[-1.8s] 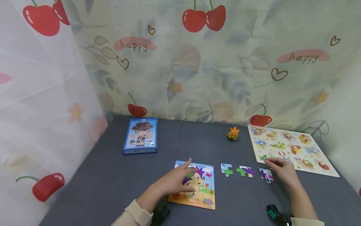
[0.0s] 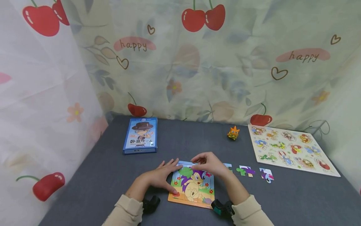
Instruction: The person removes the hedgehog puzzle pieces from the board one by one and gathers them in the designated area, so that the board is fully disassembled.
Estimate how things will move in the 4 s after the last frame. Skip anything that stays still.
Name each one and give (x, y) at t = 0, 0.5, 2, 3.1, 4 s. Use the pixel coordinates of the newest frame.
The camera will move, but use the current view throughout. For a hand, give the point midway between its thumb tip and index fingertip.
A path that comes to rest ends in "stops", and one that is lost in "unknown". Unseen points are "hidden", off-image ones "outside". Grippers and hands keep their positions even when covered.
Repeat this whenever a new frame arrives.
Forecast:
right hand: (191, 163) (184, 171) (184, 174) stops

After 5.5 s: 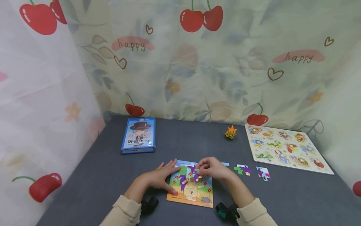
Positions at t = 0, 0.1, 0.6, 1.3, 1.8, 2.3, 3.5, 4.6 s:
puzzle piece with purple spikes and red flower: (192, 173) (195, 173) (210, 177) (223, 180) (227, 184) (227, 187) stops
left hand: (180, 176) (180, 176) (181, 184) (185, 197) (187, 200) stops
right hand: (196, 169) (198, 169) (210, 169) (224, 173) (228, 177) (228, 180) (227, 184) (201, 175)

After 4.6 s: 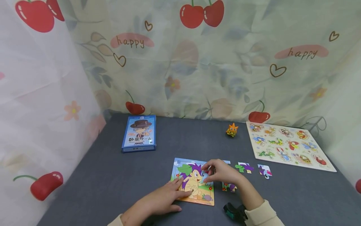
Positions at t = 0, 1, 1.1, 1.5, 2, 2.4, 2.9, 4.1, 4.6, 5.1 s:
puzzle piece with beige hedgehog body: (192, 181) (192, 181) (192, 181) (192, 179) (193, 178) (193, 179) (203, 178) (236, 183) (248, 186) (250, 189)
right hand: (202, 173) (192, 172) (192, 173) (192, 173) (193, 170) (192, 169) (203, 166) (235, 172) (246, 176) (247, 179)

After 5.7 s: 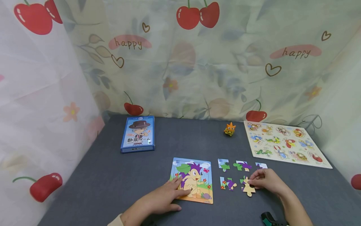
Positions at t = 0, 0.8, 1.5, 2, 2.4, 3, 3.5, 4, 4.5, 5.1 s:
right hand: (246, 179) (247, 181) (246, 175) (221, 169) (205, 169) (199, 173) (199, 174) (202, 173) stops

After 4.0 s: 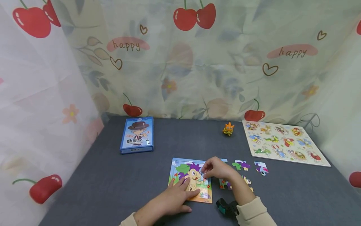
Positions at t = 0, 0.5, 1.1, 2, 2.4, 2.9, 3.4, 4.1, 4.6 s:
puzzle piece with blue sky and red flower: (202, 180) (203, 179) (203, 180) (203, 180) (202, 179) (202, 179) (208, 171) (228, 172) (245, 176)
right hand: (201, 172) (203, 173) (202, 172) (203, 173) (203, 171) (203, 170) (209, 164) (229, 166) (244, 168)

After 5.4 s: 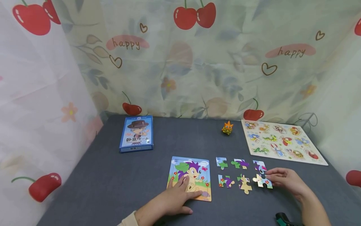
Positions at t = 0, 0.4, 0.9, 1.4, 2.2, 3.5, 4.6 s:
right hand: (262, 172) (265, 177) (265, 178) (265, 180) (264, 181) (228, 161) (184, 170)

